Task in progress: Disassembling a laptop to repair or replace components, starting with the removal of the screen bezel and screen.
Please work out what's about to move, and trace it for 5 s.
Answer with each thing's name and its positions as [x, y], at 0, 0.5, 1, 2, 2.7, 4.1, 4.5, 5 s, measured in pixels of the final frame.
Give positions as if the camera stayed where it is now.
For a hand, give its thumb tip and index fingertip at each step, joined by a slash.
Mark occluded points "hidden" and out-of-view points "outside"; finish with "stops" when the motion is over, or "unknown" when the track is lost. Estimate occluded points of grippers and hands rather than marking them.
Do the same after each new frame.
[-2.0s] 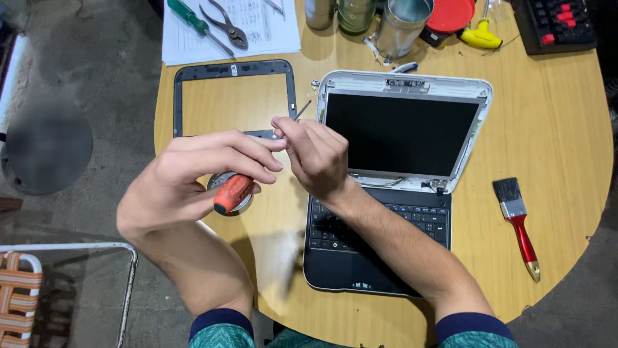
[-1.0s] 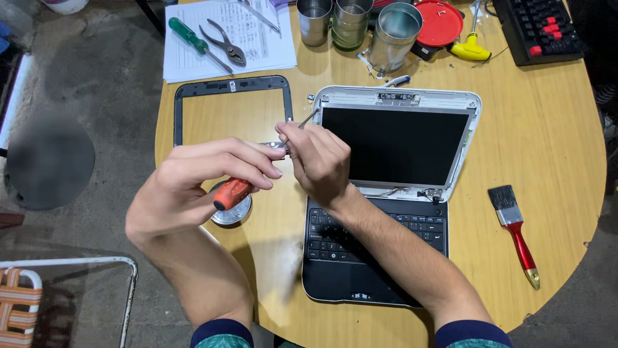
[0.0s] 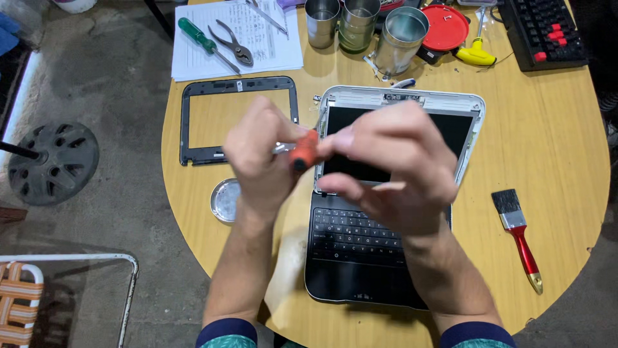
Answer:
orange-handled screwdriver: [307, 148] [337, 142] [334, 131] [333, 154] [328, 154] [339, 143] [407, 105] [436, 111]
left hand: [333, 140]/[295, 140] [326, 118]/[310, 142] [332, 132]/[335, 111] [324, 126]/[333, 94] [333, 121]/[320, 131] [334, 115]/[333, 122] [339, 121]/[325, 108] [280, 185]/[276, 167]
right hand: [328, 168]/[346, 133] [332, 167]/[352, 139] [339, 168]/[325, 145] [348, 185]/[310, 177] [319, 142]/[325, 134] [339, 123]/[330, 119] [358, 113]/[363, 108] [410, 126]/[437, 96]

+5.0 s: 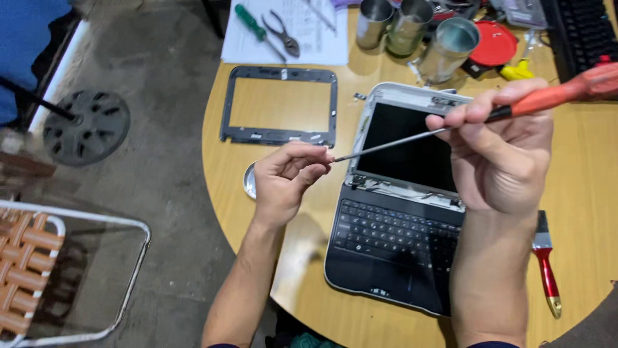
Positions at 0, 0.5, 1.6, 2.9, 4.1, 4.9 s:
orange-handled screwdriver: [497, 114] [443, 139] [453, 173] [556, 251] [517, 239] [517, 239]
tiny screw: [331, 160] [308, 185] hidden hidden hidden hidden
left hand: [326, 168]/[324, 151] [304, 188]/[304, 183] [262, 178]/[259, 174] [291, 220]/[288, 234] [307, 225]/[318, 218] [329, 223]/[334, 213]
right hand: [467, 127]/[501, 100] [432, 146]/[456, 124] [438, 179]/[455, 165] [538, 252]/[556, 225] [491, 243]/[492, 234] [483, 247]/[483, 245]

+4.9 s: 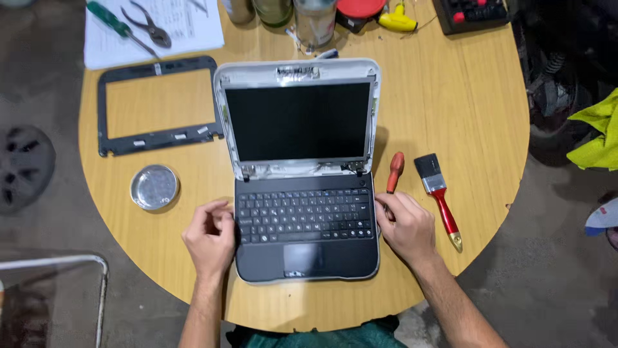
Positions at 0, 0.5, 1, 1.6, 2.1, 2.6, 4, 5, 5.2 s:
laptop LCD panel: [300, 122] [300, 122] [300, 122] [300, 122] [300, 122] [300, 122] [294, 115] [298, 190] [298, 214]
left hand: [225, 214]/[226, 204] [230, 209]/[226, 199] [228, 209]/[231, 208] [229, 210]/[231, 208] [232, 213]/[232, 214] [229, 211]/[230, 212] [250, 161]/[224, 126] [227, 188]/[222, 181] [226, 203]/[231, 207]
right hand: [377, 202]/[376, 199] [381, 160]/[381, 159] [311, 71]/[311, 68] [311, 69]/[316, 65] [319, 71]/[322, 65] [340, 89]/[348, 79] [352, 151]/[372, 105] [361, 182]/[371, 174] [364, 207]/[362, 209]

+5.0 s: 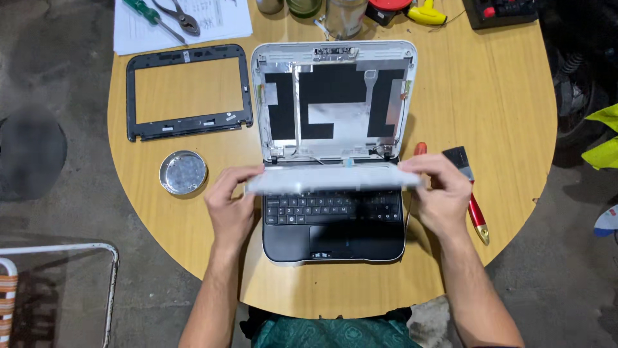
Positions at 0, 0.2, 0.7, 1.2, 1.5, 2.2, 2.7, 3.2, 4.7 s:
laptop LCD panel: [333, 180] [333, 203] [330, 205] [331, 199] stops
small piece of blue tape: [349, 162] [349, 170] [349, 172] [349, 170] [349, 170] [348, 175] [349, 172] [350, 171] [354, 156]
left hand: [263, 176]/[260, 168] [263, 190]/[269, 194] [265, 199]/[274, 200] [279, 206]/[284, 199] [317, 230]/[310, 208] [333, 242]/[324, 202] [336, 237]/[329, 190] [346, 237]/[338, 187] [347, 208]/[344, 174]
right hand: [396, 174]/[408, 165] [398, 198]/[398, 200] [390, 200]/[383, 202] [375, 180]/[372, 169] [336, 165]/[347, 158] [352, 169]/[350, 164] [347, 166]/[351, 164] [351, 164]/[355, 161] [351, 160]/[355, 153]

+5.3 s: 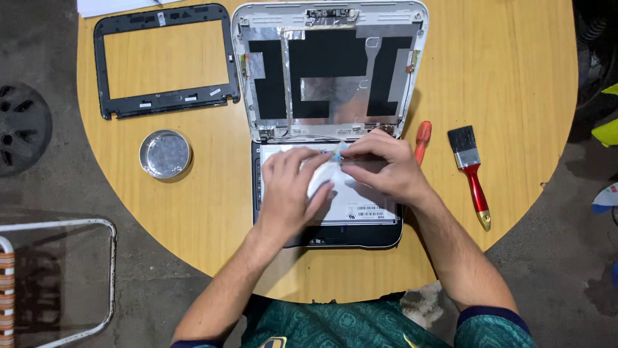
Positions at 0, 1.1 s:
left hand: [333, 183]/[331, 151] [336, 162]/[336, 148]

